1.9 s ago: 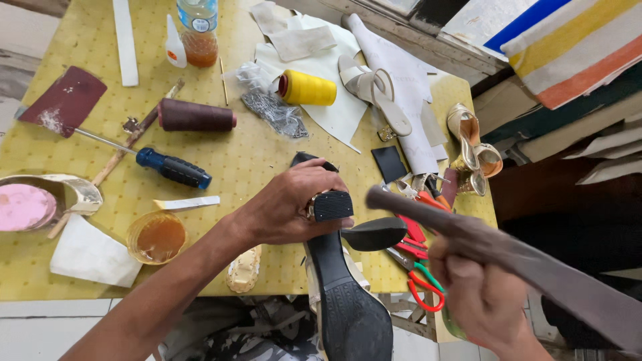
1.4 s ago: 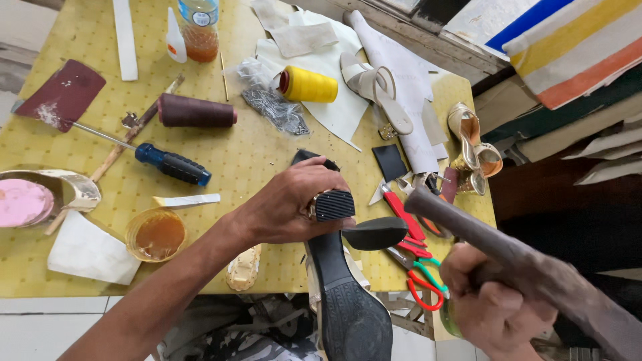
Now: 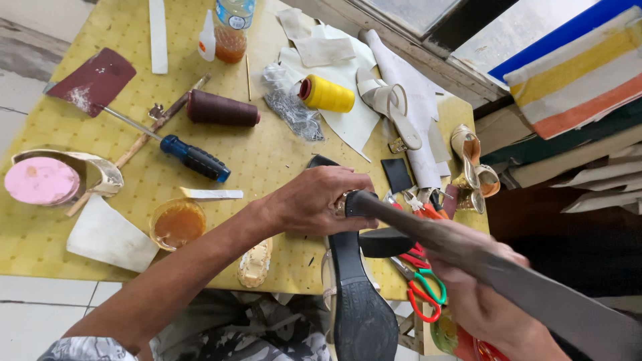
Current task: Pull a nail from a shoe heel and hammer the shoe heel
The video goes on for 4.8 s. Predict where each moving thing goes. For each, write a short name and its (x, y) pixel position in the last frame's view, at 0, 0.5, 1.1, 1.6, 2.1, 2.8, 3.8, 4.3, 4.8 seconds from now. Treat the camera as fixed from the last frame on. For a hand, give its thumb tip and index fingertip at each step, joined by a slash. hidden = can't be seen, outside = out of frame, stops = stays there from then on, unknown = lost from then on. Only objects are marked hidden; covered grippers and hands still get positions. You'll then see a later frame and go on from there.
metal cobbler's hammer: (461, 251) (444, 199) (389, 173) (386, 167) (474, 223) (391, 294) (440, 241) (453, 228) (510, 223)
right hand: (445, 258)/(425, 230) (402, 223)/(410, 197) (358, 208)/(364, 181) (357, 212)/(364, 192) (424, 244)/(432, 261) (380, 232)/(375, 216) (435, 252)/(426, 253) (454, 246)/(439, 245) (474, 231)/(452, 218)

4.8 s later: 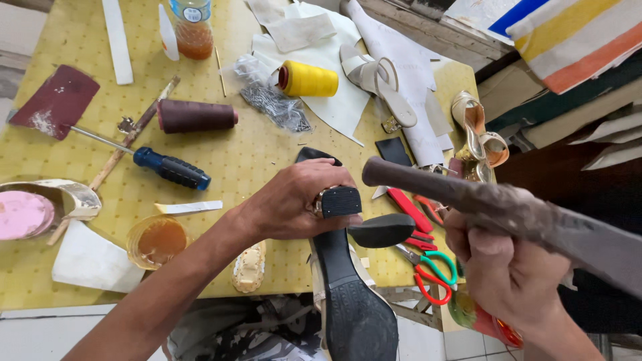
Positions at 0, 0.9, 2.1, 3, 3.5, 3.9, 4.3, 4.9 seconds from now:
metal cobbler's hammer: (502, 209) (472, 225) (401, 186) stops
beige sandal with gold heel and black sole: (344, 273) (341, 273) (391, 248) (307, 336) (302, 347) (295, 343) (299, 339) (306, 331)
left hand: (360, 220)/(345, 201) (360, 222)/(350, 200) (385, 190)/(376, 171) (322, 332)/(303, 287) (311, 338)/(303, 295) (308, 343)/(295, 299) (312, 343)/(297, 292) (314, 328)/(288, 284)
right hand: (463, 221)/(440, 207) (452, 244)/(438, 228) (408, 201)/(414, 187) (307, 359)/(300, 318) outside/(294, 334) outside/(291, 338) outside/(290, 354) outside/(301, 323)

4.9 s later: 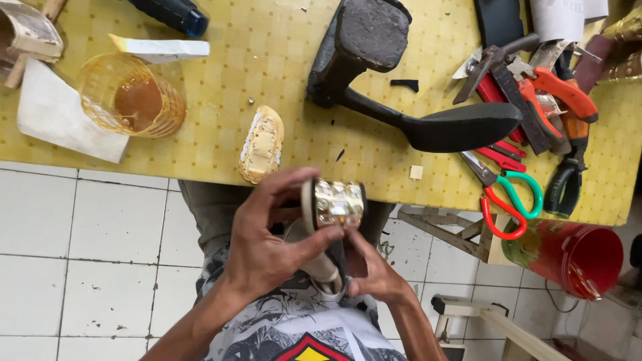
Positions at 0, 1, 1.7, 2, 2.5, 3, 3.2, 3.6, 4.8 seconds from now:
beige sandal with gold heel and black sole: (327, 236) (352, 218) (337, 199) (369, 196) (550, 4) outside outside stops
left hand: (337, 235)/(309, 174) (285, 228)/(264, 168) (275, 228)/(233, 163) (278, 243)/(246, 172) (39, 115)/outside unknown
right hand: (350, 288)/(329, 225) (450, 226)/(414, 208) (448, 204)/(405, 194) (501, 201)/(460, 182) (603, 75)/(561, 71) (562, 98)/(554, 80) (600, 126)/(616, 109) (545, 52)/(564, 15) outside

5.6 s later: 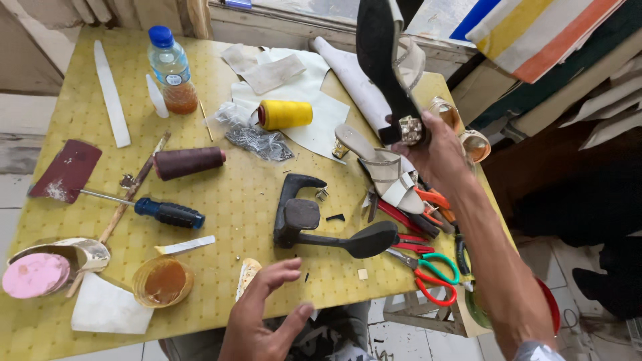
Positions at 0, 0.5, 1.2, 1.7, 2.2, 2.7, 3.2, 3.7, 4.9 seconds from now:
beige sandal with gold heel and black sole: (391, 75) (308, 117) (301, 144) (282, 154) (297, 159) (268, 160) (286, 159) (295, 159) (393, 189)
left hand: (308, 304)/(299, 276) (352, 237)/(309, 192) (334, 232)/(314, 206) (316, 225)/(300, 208) (327, 212)/(301, 210) (318, 210)/(297, 216) (332, 210)/(307, 207) (327, 212)/(300, 206) (320, 203)/(293, 152)
right hand: (423, 112)/(400, 109) (349, 179)/(304, 186) (353, 221)/(351, 191) (386, 176)/(383, 161) (330, 154)/(314, 153) (293, 157)/(297, 153) (291, 151)/(299, 151) (290, 153)/(301, 157) (484, 162)/(445, 151)

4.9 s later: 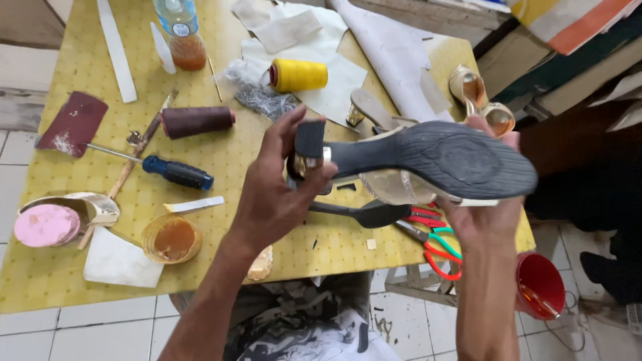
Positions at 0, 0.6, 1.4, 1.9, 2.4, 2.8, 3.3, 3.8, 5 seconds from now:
beige sandal with gold heel and black sole: (411, 160) (359, 245) (326, 256) (331, 256) (332, 253) (332, 252) (333, 252) (340, 251) (400, 194)
small metal nail: hidden (413, 206) (367, 186) (357, 179) (349, 180) (344, 180) (343, 180) (350, 179) (508, 183)
left hand: (335, 168)/(308, 112) (338, 186)/(331, 156) (336, 194)/(337, 155) (338, 199)/(336, 160) (335, 195)/(333, 157) (334, 193)/(332, 157) (334, 194)/(332, 157) (339, 191)/(329, 155) (344, 169)/(335, 129)
right hand: (519, 133)/(474, 120) (422, 218)/(421, 206) (374, 183)/(369, 173) (367, 178)/(361, 168) (358, 181)/(358, 164) (352, 181)/(354, 167) (349, 182)/(347, 172) (361, 180)/(362, 176) (509, 184)/(524, 184)

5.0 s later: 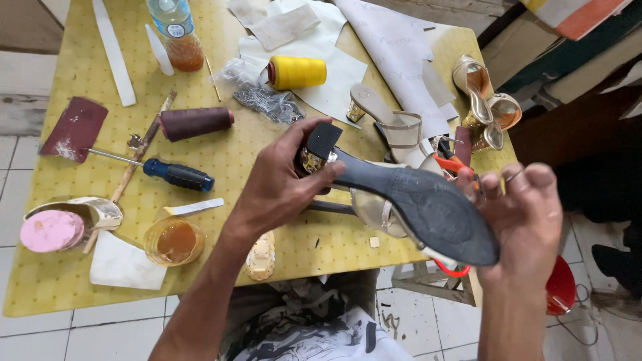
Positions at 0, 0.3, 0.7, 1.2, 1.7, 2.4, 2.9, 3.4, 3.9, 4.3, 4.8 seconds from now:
beige sandal with gold heel and black sole: (399, 191) (389, 182) (390, 140) (324, 111) stops
small metal nail: (513, 176) (525, 122) (475, 71) (428, 24) (347, 147) (341, 156) (340, 155) (344, 157) (334, 157) (334, 157) (333, 152)
left hand: (342, 166)/(333, 125) (330, 174)/(304, 144) (359, 186)/(323, 145) (344, 165)/(307, 158) (349, 161)/(308, 150) (345, 164)/(307, 151) (348, 171)/(310, 162) stops
right hand: (513, 177)/(529, 177) (523, 126)/(545, 126) (496, 42)/(504, 30) (430, 37)/(432, 27) (359, 147)/(360, 144) (348, 160)/(347, 157) (347, 154)/(344, 147) (352, 157)/(349, 151) (346, 158)/(342, 154) stops

